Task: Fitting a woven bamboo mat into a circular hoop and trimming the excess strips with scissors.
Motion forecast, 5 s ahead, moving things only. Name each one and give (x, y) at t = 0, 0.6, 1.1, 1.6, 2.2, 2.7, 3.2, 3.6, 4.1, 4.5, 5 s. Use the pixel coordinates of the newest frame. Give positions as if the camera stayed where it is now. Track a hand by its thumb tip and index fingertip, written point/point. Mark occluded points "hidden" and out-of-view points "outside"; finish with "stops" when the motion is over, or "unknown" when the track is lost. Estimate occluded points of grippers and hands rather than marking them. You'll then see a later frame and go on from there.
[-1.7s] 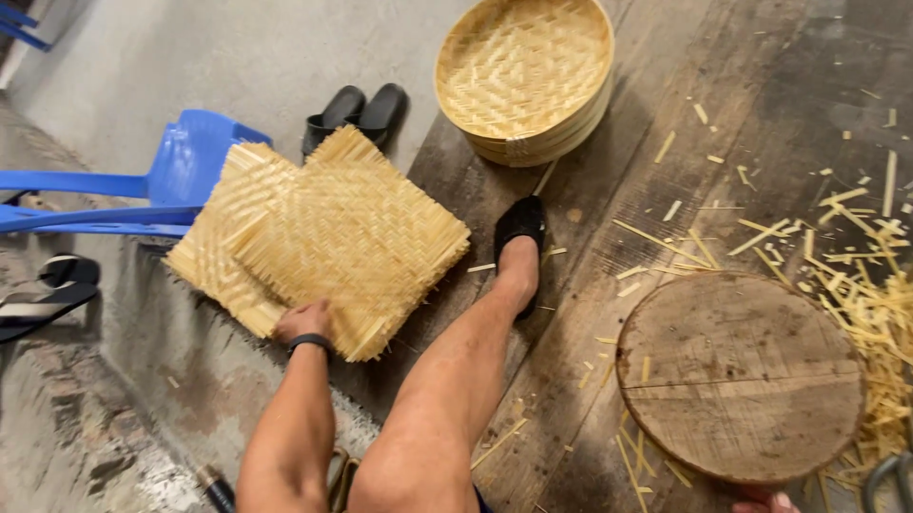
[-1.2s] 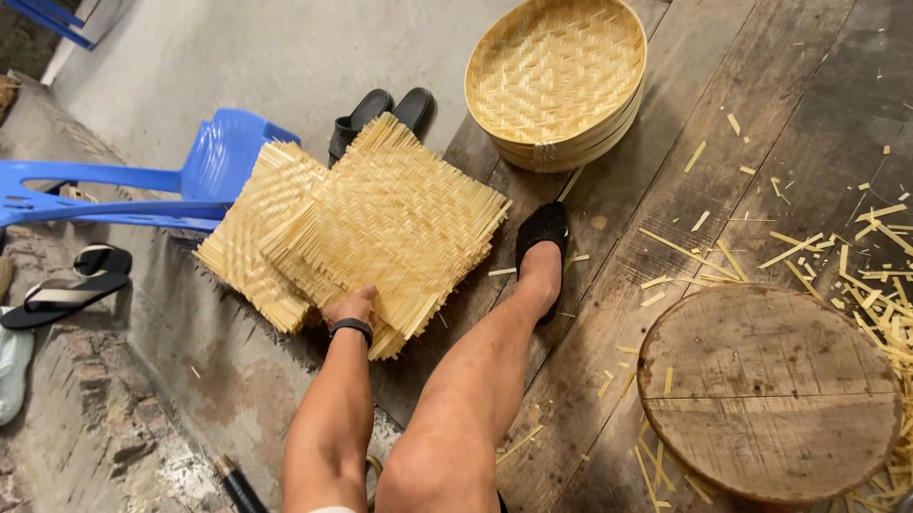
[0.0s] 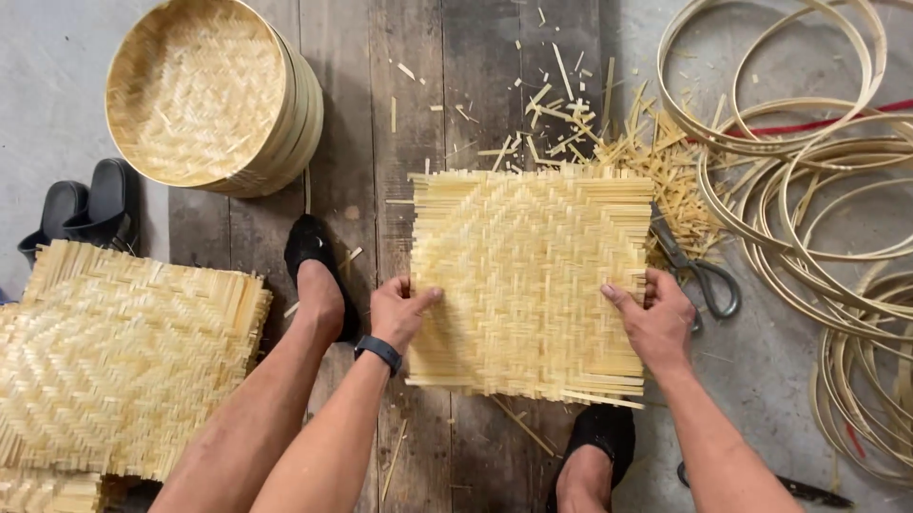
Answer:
woven bamboo mat: (528, 284) (590, 303) (534, 287) (507, 288) (528, 295) stops
bamboo hoop: hidden hidden hidden hidden (814, 106) (585, 271) (529, 248) (535, 260) (536, 278) stops
left hand: (438, 288)/(427, 287) (544, 383)/(548, 379) (448, 294)/(432, 285) (431, 296)/(403, 280) (596, 240)/(600, 198) (398, 225)/(447, 227) (399, 275)/(410, 295) (436, 278)/(427, 257) (445, 278)/(435, 274) (446, 277)/(437, 271) (444, 265)/(435, 257)
right hand: (604, 289)/(632, 276) (526, 341)/(537, 297) (531, 341)/(538, 289) (829, 278)/(838, 279) (680, 324)/(688, 313) (851, 184)/(744, 229) (708, 272)/(694, 233) (641, 260)/(649, 241) (631, 270)/(640, 258) (632, 272)/(643, 265) (632, 273)/(645, 264)

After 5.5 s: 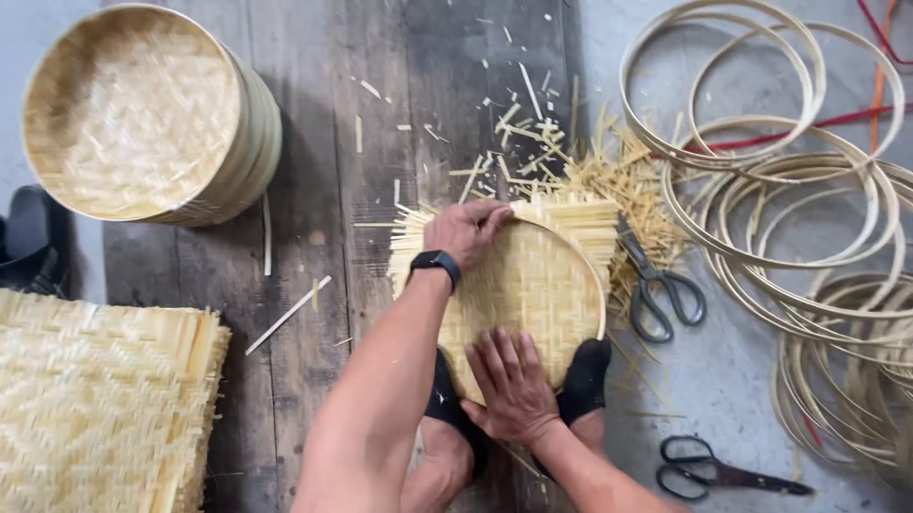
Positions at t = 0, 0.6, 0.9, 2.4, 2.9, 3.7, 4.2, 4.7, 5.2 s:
woven bamboo mat: (521, 296) (521, 319) (520, 324) (502, 317) (538, 320) (517, 309) (518, 322) (534, 322) (529, 331)
bamboo hoop: (516, 306) (519, 336) (516, 332) (498, 323) (529, 320) (506, 312) (504, 325) (514, 325) (509, 335)
round wooden mold: hidden hidden hidden hidden (529, 321) (508, 312) (504, 325) (514, 325) (509, 334)
gray-handled scissors: (649, 278) (649, 278) (649, 278) (649, 278) (649, 278) (656, 343) (616, 303) (618, 288) (613, 300)
left hand: (507, 219)/(506, 218) (507, 230)/(497, 240) (515, 216)/(499, 229) (407, 255)/(412, 285) (396, 295)/(440, 289) (501, 315)/(494, 262) (544, 354)/(537, 280) (539, 369)/(548, 292) (516, 377)/(553, 311)
right hand: (466, 409)/(474, 351) (524, 237)/(521, 241) (574, 253)/(577, 277) (598, 296)/(590, 309) (643, 299)/(621, 289) (631, 363)/(661, 346) (627, 317)/(641, 307) (634, 302)/(640, 290) (640, 306)/(639, 302)

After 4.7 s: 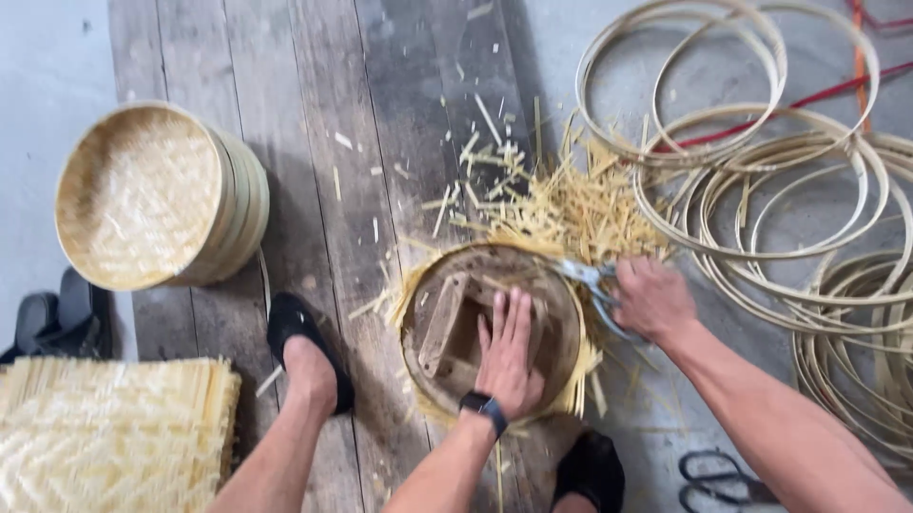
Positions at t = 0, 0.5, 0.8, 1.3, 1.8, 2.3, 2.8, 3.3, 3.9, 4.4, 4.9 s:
woven bamboo mat: (492, 332) (489, 343) (490, 337) (479, 333) (477, 337) (477, 332) (479, 335) (474, 331) (480, 333) (481, 338) (472, 326)
bamboo hoop: (492, 332) (489, 343) (490, 337) (479, 333) (477, 337) (477, 332) (479, 335) (474, 331) (480, 333) (481, 338) (472, 326)
round wooden mold: (492, 332) (489, 341) (490, 337) (479, 333) (477, 336) (477, 330) (479, 333) (474, 329) (480, 331) (481, 336) (472, 325)
gray-handled scissors: (598, 282) (599, 294) (582, 283) (559, 267) (553, 266) (552, 262) (562, 269) (575, 281) (578, 286) (597, 291) (593, 281)
left hand: (523, 373)/(520, 296) (501, 384)/(530, 313) (500, 392)/(538, 327) (540, 354)/(483, 304) (526, 380)/(490, 307) (507, 396)/(498, 318) (488, 398)/(509, 332) (530, 337)/(478, 279) (525, 372)/(504, 295) (495, 388)/(524, 318) (537, 367)/(495, 309)
right hand: (623, 293)/(629, 279) (634, 295)/(633, 291) (593, 278)/(609, 276) (574, 279)/(589, 257) (581, 275)/(588, 260) (575, 269)/(585, 263) (569, 286)/(596, 263) (583, 305)/(613, 282) (607, 288)/(615, 287) (614, 292)/(624, 293) (610, 297)/(627, 292)

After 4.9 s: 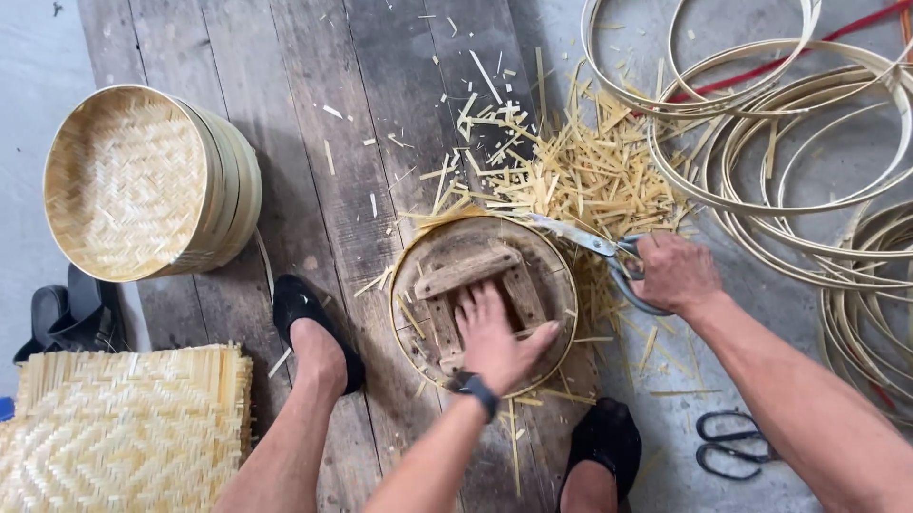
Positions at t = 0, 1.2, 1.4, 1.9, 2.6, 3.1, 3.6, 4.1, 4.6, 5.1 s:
bamboo hoop: (482, 306) (484, 307) (477, 305) (481, 307) (480, 311) (482, 318) (477, 304) (487, 297) (487, 313) (482, 331)
gray-handled scissors: (611, 251) (558, 236) (618, 241) (572, 240) (555, 233) (586, 245) (666, 204) (673, 254) stops
left hand: (551, 346)/(506, 287) (513, 381)/(508, 301) (488, 382)/(502, 316) (543, 339)/(485, 304) (544, 347)/(507, 328) (543, 348)/(491, 308) (527, 335)/(489, 300) (543, 225)/(531, 222) (484, 221)/(466, 228) (414, 279)/(408, 276)
right hand: (630, 267)/(648, 260) (582, 235)/(597, 224) (646, 249)/(657, 249) (610, 241)/(619, 243) (600, 231)/(603, 234) (602, 260)/(627, 244) (650, 231)/(689, 228) (571, 309)/(576, 309) (625, 282)/(609, 285) (565, 363)/(568, 353)

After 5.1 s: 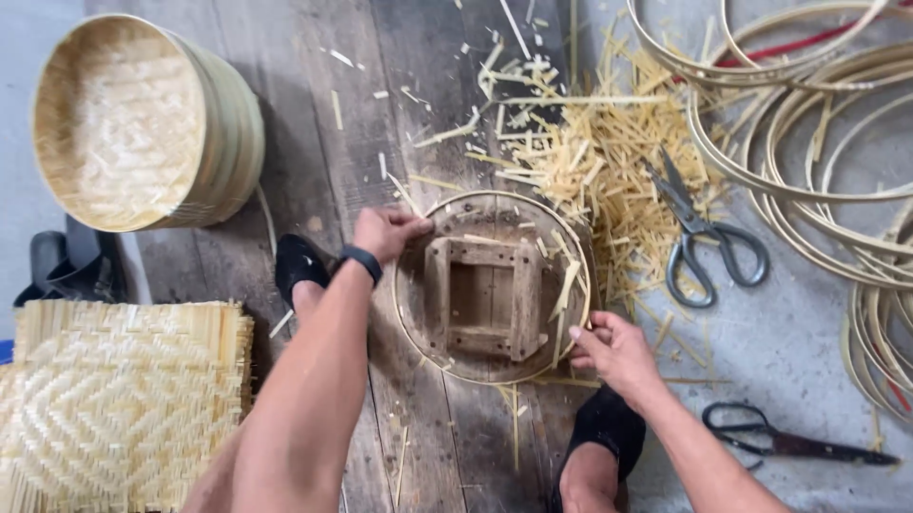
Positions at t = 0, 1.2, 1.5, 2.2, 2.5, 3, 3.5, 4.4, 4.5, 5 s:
woven bamboo mat: hidden hidden (489, 226) (435, 203) (471, 252) (461, 195) (84, 107) (96, 123) (99, 117) (111, 107)
bamboo hoop: (491, 286) (501, 272) (497, 232) (435, 203) (471, 252) (461, 195) (84, 107) (96, 123) (99, 117) (111, 107)
round wooden mold: (489, 291) (499, 275) (518, 261) (569, 286) (535, 284) (479, 281) stops
woven bamboo mat: (123, 410) (123, 410) (123, 410) (123, 410) (123, 410) (123, 410) (123, 410) (123, 410) (123, 410) (168, 382)
left hand: (425, 226)/(419, 223) (439, 317)/(443, 321) (471, 305)/(432, 295) (262, 156)/(297, 220) (363, 199)/(376, 219) (507, 312)/(516, 270) (170, 202)/(174, 174) (178, 214)/(185, 185) (185, 215)/(186, 182) (244, 372)/(158, 336)
right hand: (574, 326)/(578, 316) (590, 301)/(615, 276) (533, 248)/(499, 233) (630, 295)/(573, 274) (585, 333)/(553, 341) (571, 372)/(575, 369) (578, 369)/(581, 374) (578, 365)/(583, 365) (579, 366)/(584, 369) (595, 366)/(601, 366)

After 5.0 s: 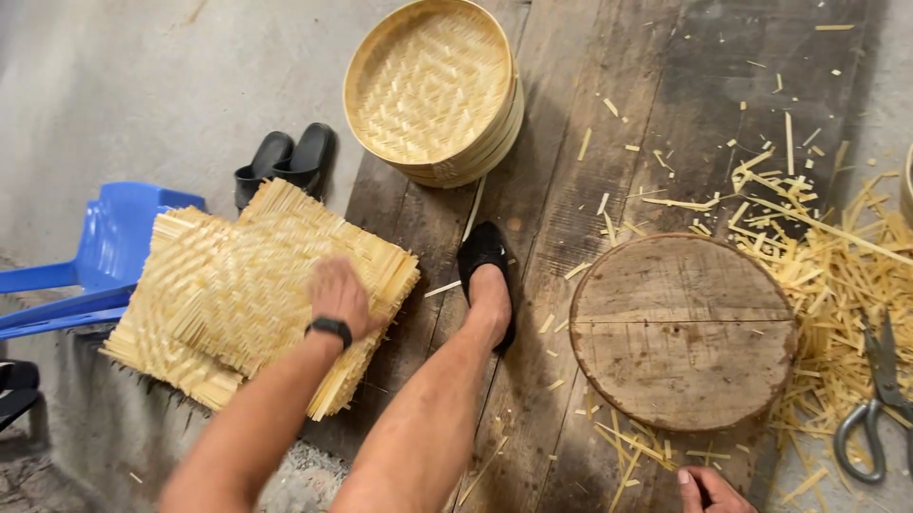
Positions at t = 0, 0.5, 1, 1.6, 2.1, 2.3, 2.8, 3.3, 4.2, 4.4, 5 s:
woven bamboo mat: (295, 295) (280, 281) (658, 203) (652, 316) (743, 347) (698, 315) (632, 315) (633, 324) (670, 316) stops
bamboo hoop: hidden hidden hidden hidden hidden hidden hidden hidden outside (854, 184) (721, 292)
left hand: (388, 315)/(342, 253) (321, 320)/(326, 338) (567, 375)/(609, 345) (568, 286)/(545, 289) (696, 386)/(696, 386) (632, 336)/(624, 338) (565, 284)/(545, 274) (569, 285)/(538, 266) (793, 281)/(753, 228) (618, 205)/(660, 217) (550, 218)/(563, 245)
right hand: (682, 471)/(683, 474) (680, 465)/(680, 466) (887, 410)/(792, 375) (757, 343)/(836, 331) (651, 350)/(669, 306) (653, 360)/(666, 321) (840, 339)/(872, 323) outside outside (743, 355)/(769, 316) outside

